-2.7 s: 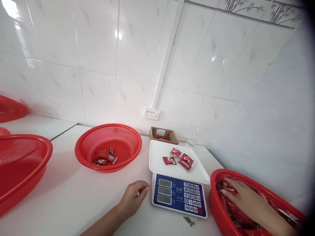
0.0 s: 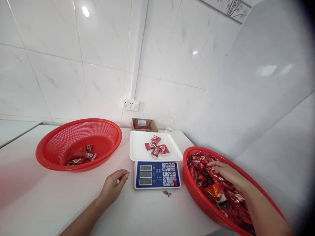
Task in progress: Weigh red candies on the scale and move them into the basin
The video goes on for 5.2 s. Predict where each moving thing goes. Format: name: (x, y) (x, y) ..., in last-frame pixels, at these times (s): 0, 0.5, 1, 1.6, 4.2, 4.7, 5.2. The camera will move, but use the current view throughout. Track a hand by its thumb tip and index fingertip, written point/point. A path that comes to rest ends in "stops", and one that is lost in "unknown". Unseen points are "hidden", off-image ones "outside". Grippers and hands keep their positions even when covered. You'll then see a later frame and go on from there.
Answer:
red plastic mesh basin: outside outside outside outside outside (101, 139) (99, 148)
orange-red wrapped candy: hidden (200, 165) (208, 154) (156, 142) (153, 145) stops
left hand: (128, 175)/(129, 177) (128, 175)/(129, 177) (127, 174)/(129, 178) (127, 175)/(129, 179) (30, 184)/(41, 163) (59, 151)/(70, 145) (108, 169)/(105, 162)
right hand: (215, 169)/(207, 166) (199, 168)/(197, 165) (201, 152)/(201, 156) (155, 141)/(157, 137) (184, 160)/(176, 157) unknown

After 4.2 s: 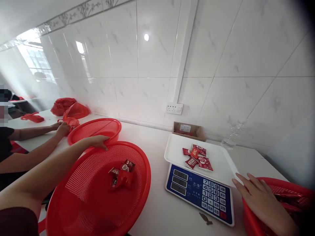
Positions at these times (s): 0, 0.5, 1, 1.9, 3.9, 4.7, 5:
red plastic mesh basin: (94, 132) (144, 134) (141, 139) (135, 139) stops
bunch of red wrapped candies: (197, 159) (197, 159) (197, 159) (204, 157) (141, 147) stops
left hand: (107, 150)/(112, 140) (120, 136)/(126, 134) (144, 158)/(144, 152) (217, 173)/(210, 152) (160, 151)/(163, 147) (167, 181)/(171, 183) (167, 181)/(171, 183)

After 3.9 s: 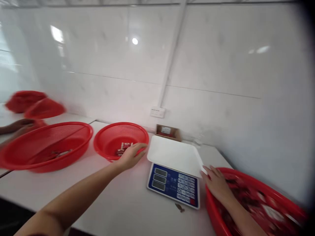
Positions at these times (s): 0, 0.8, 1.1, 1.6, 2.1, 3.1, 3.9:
handful of small red candies: hidden hidden hidden (244, 193) (244, 188) (169, 153) (169, 153)
left hand: (145, 151)/(147, 147) (150, 179)/(154, 180) stops
right hand: (203, 174)/(201, 170) (232, 203)/(229, 188) (230, 200)/(224, 181) (235, 190)/(237, 193) (241, 189)/(239, 190) (178, 152)/(180, 148) (228, 201)/(222, 191)

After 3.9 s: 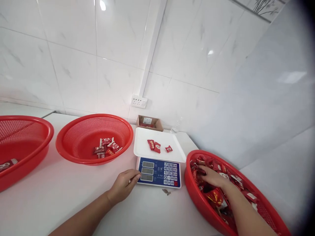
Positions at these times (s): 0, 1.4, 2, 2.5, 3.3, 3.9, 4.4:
red and white candy packet: hidden (182, 149) (166, 145) (165, 149) stops
shiny red wrapped candy: hidden hidden hidden hidden hidden (201, 171) (205, 162)
right hand: (199, 175)/(194, 168) (182, 147)/(181, 142) (148, 145)/(151, 138) (165, 141)/(164, 142) (196, 172)/(195, 173) (197, 173)/(194, 168) (206, 162)/(205, 162)

